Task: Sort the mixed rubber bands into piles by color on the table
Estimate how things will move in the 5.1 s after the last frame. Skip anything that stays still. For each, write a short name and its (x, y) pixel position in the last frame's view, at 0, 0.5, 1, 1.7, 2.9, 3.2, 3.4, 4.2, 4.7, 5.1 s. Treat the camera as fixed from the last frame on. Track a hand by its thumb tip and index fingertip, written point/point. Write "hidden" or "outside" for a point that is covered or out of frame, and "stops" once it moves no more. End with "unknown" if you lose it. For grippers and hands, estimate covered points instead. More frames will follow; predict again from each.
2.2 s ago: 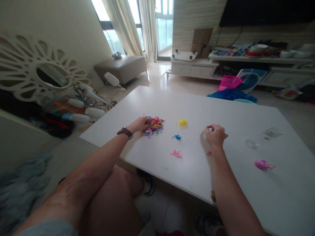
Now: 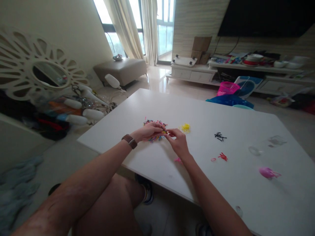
small bunch of mixed rubber bands: (162, 132) (163, 133) (164, 132) (172, 136) (177, 135) (173, 134) (174, 134) hidden hidden hidden
yellow rubber band: (164, 132) (166, 133) (184, 127) hidden hidden hidden hidden hidden hidden hidden
left hand: (165, 131)/(165, 130) (165, 132)/(166, 131) (166, 130)/(167, 131) (177, 136)/(178, 137) (180, 133)/(182, 133) (176, 130)/(177, 131) (177, 131)/(177, 131) (183, 124)/(184, 125) (174, 115)/(175, 115) (159, 133)/(157, 130)
right hand: (165, 135)/(165, 132) (168, 134)/(167, 135) (185, 125)/(184, 126) (174, 133)/(174, 134) (184, 138)/(183, 139) (183, 141)/(182, 142) (181, 139)/(181, 139) (185, 158)/(183, 159) (184, 151)/(183, 148) (184, 150)/(183, 148)

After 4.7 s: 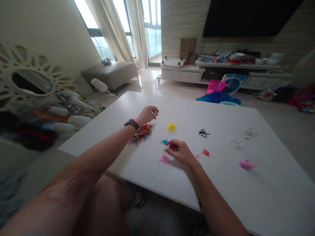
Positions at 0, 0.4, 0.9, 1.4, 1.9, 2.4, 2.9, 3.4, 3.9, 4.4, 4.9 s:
handful of mixed rubber bands: hidden hidden hidden (133, 128) (134, 127) (138, 127) (139, 127) (149, 130) (165, 144) stops
left hand: (157, 116)/(159, 115) (144, 134)/(141, 132) (139, 127)/(139, 128) (136, 124)/(136, 121) (135, 122)/(137, 121) (140, 125)/(140, 122) (141, 126)/(142, 122) (148, 124)/(153, 127) (169, 136)/(170, 142) (167, 138)/(170, 142) (172, 141)/(172, 143)
right hand: (166, 151)/(166, 147) (166, 149)/(166, 148) (167, 149)/(166, 148) (167, 149)/(166, 149) (168, 150)/(167, 151) (168, 148)/(167, 150) (167, 149)/(167, 151) (167, 144)/(167, 145) (166, 144)/(165, 143) (171, 138)/(171, 139) (174, 136)/(175, 137)

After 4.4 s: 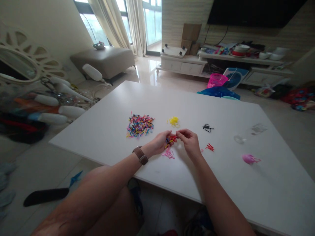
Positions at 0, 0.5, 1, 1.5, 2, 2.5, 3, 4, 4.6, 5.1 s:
black rubber band: hidden (180, 134) (178, 136) (182, 135) (207, 126) hidden hidden hidden hidden hidden
red rubber band: hidden hidden hidden hidden hidden (177, 136) (177, 135) (176, 138) (201, 138) (208, 145)
left hand: (171, 132)/(176, 136) (177, 136)/(177, 137) (180, 139)/(179, 142) (180, 139)/(178, 142) (177, 137)/(178, 138) (179, 135)/(179, 137) (179, 134)/(179, 137) (179, 136)/(178, 141) (174, 135)/(179, 137) (175, 138)/(180, 137)
right hand: (176, 132)/(176, 133) (180, 130)/(180, 131) (178, 132)/(179, 134) (183, 129)/(184, 131) (208, 126)/(209, 126) (177, 137)/(176, 136) (179, 135)/(179, 136) (177, 139)/(174, 138) (203, 137)/(201, 139) (208, 144)/(209, 145)

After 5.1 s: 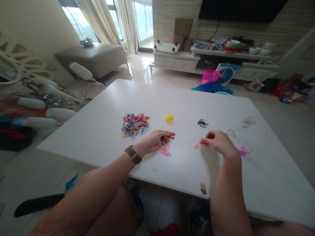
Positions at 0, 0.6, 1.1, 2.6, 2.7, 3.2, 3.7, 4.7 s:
handful of mixed rubber bands: (166, 139) (168, 143) (168, 144) (162, 131) (162, 131) (163, 133) (164, 133) (166, 138)
pink rubber band: hidden (174, 140) (174, 141) (166, 151) (164, 151) hidden hidden hidden
left hand: (170, 135)/(175, 135) (175, 140)/(177, 141) (175, 141)/(180, 138) (164, 129)/(167, 124) (165, 131)/(167, 123) (167, 130)/(168, 126) (166, 130)/(167, 127) (172, 133)/(173, 131)
right hand: (203, 140)/(204, 141) (175, 142)/(171, 139) (174, 142)/(172, 141) (167, 149)/(168, 152) (165, 148)/(166, 150) (164, 139)/(162, 139) (167, 132)/(166, 134) (174, 129)/(174, 131)

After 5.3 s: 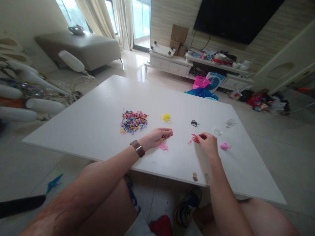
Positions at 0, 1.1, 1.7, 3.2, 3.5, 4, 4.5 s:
handful of mixed rubber bands: (166, 136) (164, 134) (164, 134) (159, 127) stops
left hand: (172, 132)/(173, 131) (168, 130)/(169, 127) (168, 129)/(169, 128) (159, 122)/(165, 121) stops
right hand: (198, 135)/(198, 138) (168, 140)/(168, 138) (171, 143)/(170, 141) (160, 133)/(158, 133) (169, 116)/(169, 115) (159, 128)/(158, 130) (162, 122)/(162, 124)

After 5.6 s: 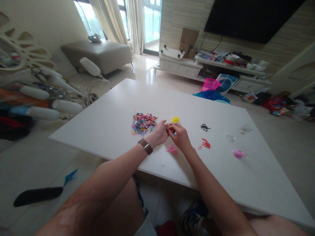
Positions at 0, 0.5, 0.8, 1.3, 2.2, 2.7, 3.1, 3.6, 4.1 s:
handful of mixed rubber bands: (169, 129) (170, 128) (170, 129) (172, 132) (173, 133) (173, 132) (172, 130) (173, 133) (174, 133)
red rubber band: hidden hidden hidden (177, 130) (182, 128) (183, 125) (208, 138) hidden hidden
left hand: (167, 121)/(175, 122) (169, 124)/(175, 122) (168, 124)/(176, 123) (171, 126)/(178, 126) (175, 130)/(181, 128) (174, 129)/(180, 128) (172, 126)/(178, 125) (173, 128)/(180, 128) (175, 129)/(181, 130)
right hand: (169, 130)/(168, 132) (179, 130)/(179, 131) (181, 127)/(180, 128) (177, 131)/(176, 131) (183, 128)/(182, 130) (185, 125)/(186, 126) (209, 138)/(210, 138) (199, 146)/(201, 136) (199, 138)/(199, 136)

